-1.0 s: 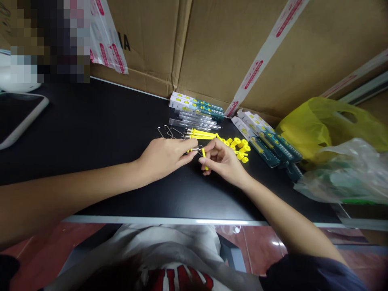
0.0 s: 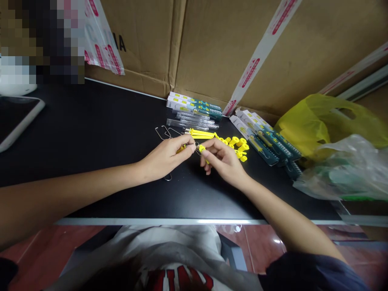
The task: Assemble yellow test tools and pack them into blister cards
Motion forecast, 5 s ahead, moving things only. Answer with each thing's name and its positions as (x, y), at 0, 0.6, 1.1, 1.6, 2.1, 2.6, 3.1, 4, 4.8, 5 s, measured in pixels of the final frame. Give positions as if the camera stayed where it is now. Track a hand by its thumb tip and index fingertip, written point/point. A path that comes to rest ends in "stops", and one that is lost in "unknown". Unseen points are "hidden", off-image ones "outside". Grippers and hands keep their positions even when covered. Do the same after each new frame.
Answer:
yellow spring rod with metal hook: (182, 148) (184, 151) (185, 150) hidden hidden hidden (174, 170) stops
yellow slotted threaded stem: (202, 150) (202, 154) (201, 154) (199, 152) (200, 152) (207, 157) (208, 152) (205, 145) stops
left hand: (195, 147)/(189, 154) (197, 151)/(192, 157) (194, 152)/(191, 155) (195, 153)/(191, 154) (198, 152)/(191, 160) (199, 152)/(192, 166) (200, 152)/(194, 167) (199, 151)/(200, 158) (200, 151)/(198, 158) (202, 150)/(199, 157)
right hand: (202, 152)/(202, 151) (202, 148)/(202, 157) (200, 150)/(203, 156) (198, 151)/(203, 157) (198, 156)/(201, 158) (199, 159)/(207, 161) (209, 152)/(206, 154) (220, 136)/(215, 126) (198, 130)/(196, 124) (198, 129)/(196, 124)

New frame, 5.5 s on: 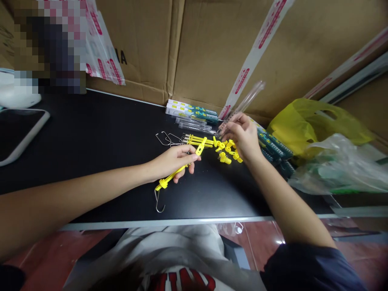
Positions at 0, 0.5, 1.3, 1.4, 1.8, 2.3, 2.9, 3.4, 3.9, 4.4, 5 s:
yellow spring rod with metal hook: (175, 173) (175, 174) (178, 164) (179, 163) (182, 162) (198, 150) (210, 142) stops
yellow slotted threaded stem: (201, 146) (203, 150) (208, 141) (209, 140) (213, 136) (234, 121) (248, 115) (248, 116) (247, 115) (238, 105) (240, 106)
clear plastic tube: (242, 107) (230, 123) (221, 131) (223, 129) (224, 129) (244, 114) (258, 109) (258, 109) (256, 109) (223, 126) (225, 125)
left hand: (201, 157)/(197, 161) (202, 161)/(198, 165) (189, 155)/(191, 143) (190, 157)/(192, 141) (197, 154)/(195, 133) (197, 144)/(197, 146) (200, 153)/(195, 154) (200, 156)/(201, 162) stops
right hand: (224, 124)/(231, 123) (220, 131)/(224, 131) (209, 143)/(210, 136) (210, 142)/(211, 137) (210, 143)/(210, 135) (226, 130)/(227, 120) (241, 121)/(240, 113) (242, 121)/(240, 112) (241, 122)/(239, 113) (214, 140)/(214, 133) (213, 141)/(214, 134)

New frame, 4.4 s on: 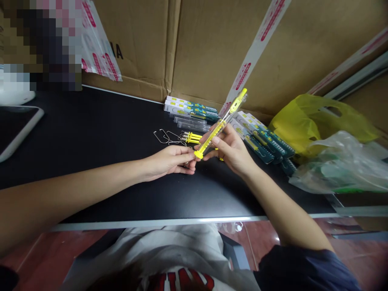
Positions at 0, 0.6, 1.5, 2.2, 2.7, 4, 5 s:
yellow spring rod with metal hook: (208, 141) (209, 140) (208, 141) (206, 141) (205, 142) (201, 141) (179, 125)
yellow slotted threaded stem: (238, 101) (240, 102) (239, 101) (240, 105) (241, 109) (240, 129) (215, 126)
clear plastic tube: (222, 123) (224, 122) (222, 124) (221, 126) (222, 127) (215, 137) (194, 126)
left hand: (199, 155)/(196, 162) (199, 156)/(196, 161) (200, 158)/(195, 163) (199, 156)/(193, 159) (202, 152)/(190, 159) (194, 140)/(187, 151) (168, 119)/(165, 130)
right hand: (213, 138)/(213, 131) (212, 139)/(213, 131) (209, 141)/(212, 133) (208, 142)/(211, 131) (206, 144)/(209, 135) (200, 149)/(204, 138) (218, 149)/(223, 151)

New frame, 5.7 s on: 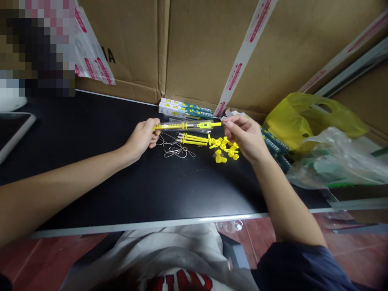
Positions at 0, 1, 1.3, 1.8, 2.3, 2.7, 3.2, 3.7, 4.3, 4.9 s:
yellow flanged tube cap: hidden hidden hidden hidden hidden hidden (227, 140) (230, 122) (224, 125) (222, 127)
right hand: (225, 122)/(223, 124) (219, 128)/(219, 128) (218, 128)/(219, 127) (215, 132)/(215, 129) (220, 128)/(219, 119) (224, 133)/(223, 130) (227, 140)/(223, 136) (230, 125)/(229, 116) (224, 130)/(224, 120) (221, 131)/(220, 124)

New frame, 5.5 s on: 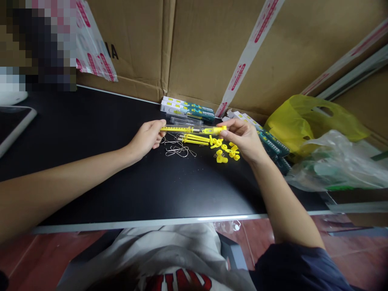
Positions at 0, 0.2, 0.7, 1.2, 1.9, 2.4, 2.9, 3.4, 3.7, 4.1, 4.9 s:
yellow slotted threaded stem: (209, 131) (208, 132) (207, 131) (207, 129) (207, 128) (207, 127) stops
yellow flanged tube cap: (219, 129) (217, 132) (217, 131) (217, 129) (217, 128) (218, 127) stops
right hand: (218, 133)/(218, 128) (215, 136)/(215, 130) (214, 135)/(216, 129) (220, 131)/(218, 124) (219, 132)/(220, 125) (220, 132)/(221, 123) (220, 132)/(221, 120) (223, 124)/(222, 124) (220, 137)/(219, 138) (230, 144)/(227, 144) (234, 157)/(233, 155)

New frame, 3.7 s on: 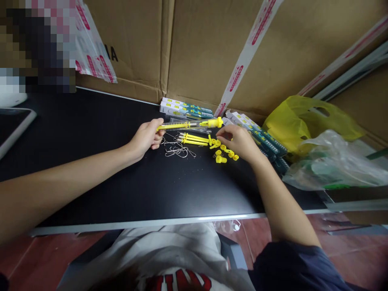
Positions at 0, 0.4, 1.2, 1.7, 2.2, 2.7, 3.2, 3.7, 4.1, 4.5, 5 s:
yellow slotted threaded stem: (205, 124) (205, 124) (204, 125) (205, 127) (205, 129) (205, 130) stops
clear plastic tube: (189, 124) (189, 125) (189, 126) (189, 127) (189, 129) stops
yellow flanged tube cap: (216, 123) (215, 124) (215, 125) (215, 127) (216, 129) (216, 130) stops
yellow adjusting nut: hidden hidden (231, 150) (227, 128) (226, 128) (225, 129) stops
right hand: (219, 138)/(218, 138) (228, 144)/(226, 144) (233, 157)/(232, 155) (224, 133)/(229, 128) (223, 134)/(228, 127) (222, 132)/(226, 131) (226, 128)/(225, 131) (227, 127)/(226, 142) (224, 131)/(227, 134) (229, 125)/(225, 142) (224, 131)/(227, 136)

